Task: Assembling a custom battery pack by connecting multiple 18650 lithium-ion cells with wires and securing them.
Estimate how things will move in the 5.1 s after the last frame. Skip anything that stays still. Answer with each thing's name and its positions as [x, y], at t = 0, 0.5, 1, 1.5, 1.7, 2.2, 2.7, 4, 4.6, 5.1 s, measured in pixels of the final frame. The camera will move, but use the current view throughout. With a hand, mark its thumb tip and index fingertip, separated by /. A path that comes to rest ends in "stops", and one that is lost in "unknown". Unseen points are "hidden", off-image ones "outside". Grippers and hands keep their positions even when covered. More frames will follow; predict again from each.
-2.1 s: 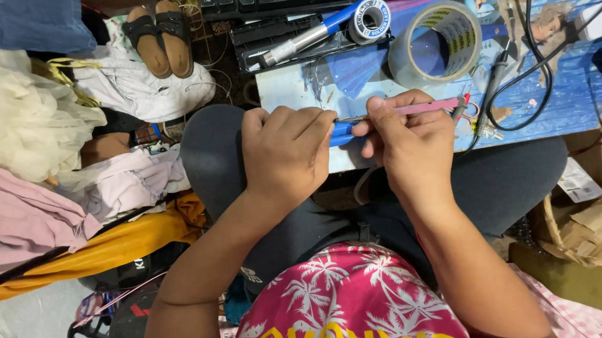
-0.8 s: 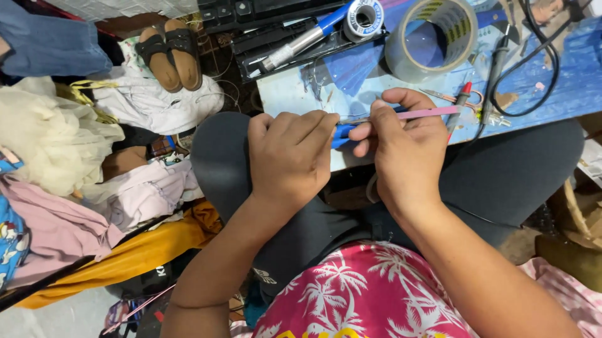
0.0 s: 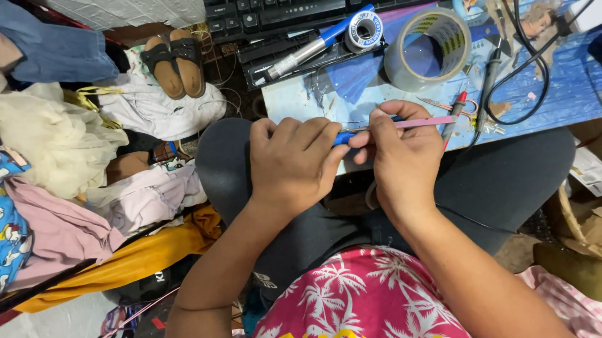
pink tweezers: [402, 124] [408, 133] [376, 184] [370, 183] [367, 182] [371, 181] [392, 152] [396, 141] [395, 138] [414, 130]
left hand: [341, 141]/[340, 127] [340, 142]/[335, 125] [341, 140]/[336, 124] [322, 137]/[338, 123] [321, 137]/[339, 125] [322, 138]/[340, 123] [337, 141]/[339, 123] [321, 131]/[336, 123] stops
right hand: [376, 111]/[381, 106] [390, 118]/[387, 125] [343, 165]/[354, 155] [342, 152]/[351, 148] [340, 151]/[349, 149] [342, 153]/[348, 149] [362, 130]/[362, 138] [368, 127]/[364, 134] [371, 125]/[367, 133] [393, 120]/[388, 110]

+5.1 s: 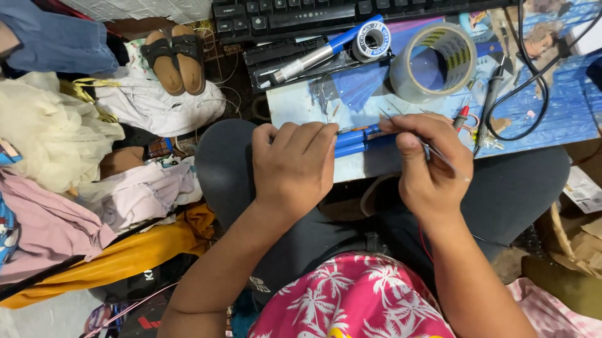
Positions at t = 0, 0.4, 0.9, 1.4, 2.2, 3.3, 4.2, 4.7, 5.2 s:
pink tweezers: [420, 142] [400, 152] [396, 148] [369, 123] [388, 120] [382, 135] [402, 138] [399, 149] [394, 151]
blue 18650 battery pack: [344, 143] [349, 148] [350, 161] [346, 159] [346, 161] [348, 159] stops
left hand: [324, 135]/[337, 127] [336, 146]/[341, 139] [338, 162]/[343, 157] [337, 164]/[342, 161] [340, 158]/[343, 164] [348, 160]/[343, 154] [350, 159]/[343, 154] stops
right hand: [399, 130]/[394, 120] [371, 138]/[376, 138] [353, 154]/[356, 148] [348, 155]/[346, 142] [360, 142]/[355, 139] [361, 150]/[358, 147] [373, 149]/[369, 143] [366, 153]/[366, 151] [367, 153]/[363, 156]

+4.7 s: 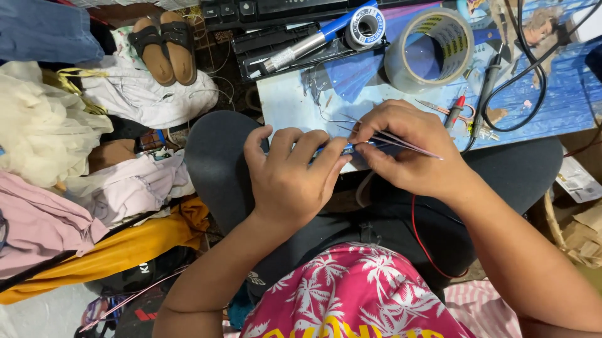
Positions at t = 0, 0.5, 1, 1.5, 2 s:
left hand: [346, 148]/[340, 144] [346, 149]/[336, 144] [345, 152]/[335, 135] [331, 138]/[334, 134] [330, 137]/[338, 132]

